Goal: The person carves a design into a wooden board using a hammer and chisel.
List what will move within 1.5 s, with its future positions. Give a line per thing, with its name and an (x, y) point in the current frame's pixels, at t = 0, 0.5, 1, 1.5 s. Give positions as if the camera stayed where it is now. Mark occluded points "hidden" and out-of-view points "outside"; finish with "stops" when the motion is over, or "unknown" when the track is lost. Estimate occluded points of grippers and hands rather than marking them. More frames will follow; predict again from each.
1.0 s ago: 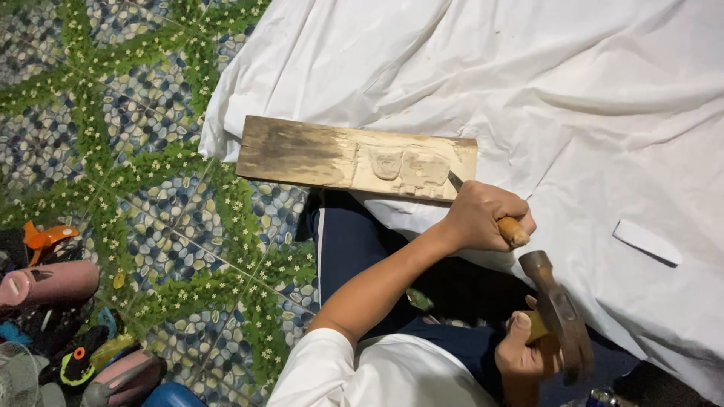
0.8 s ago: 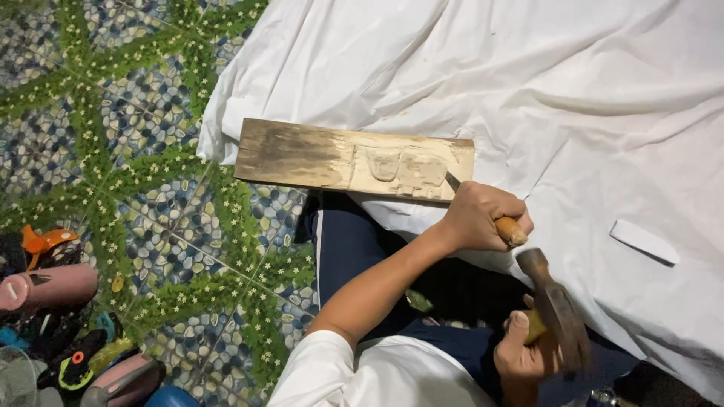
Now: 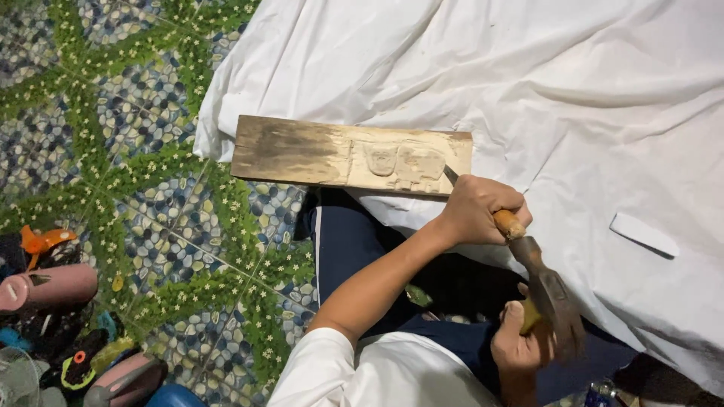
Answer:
claw hammer with yellow handle: (546, 295) (557, 311) (558, 303) (548, 290)

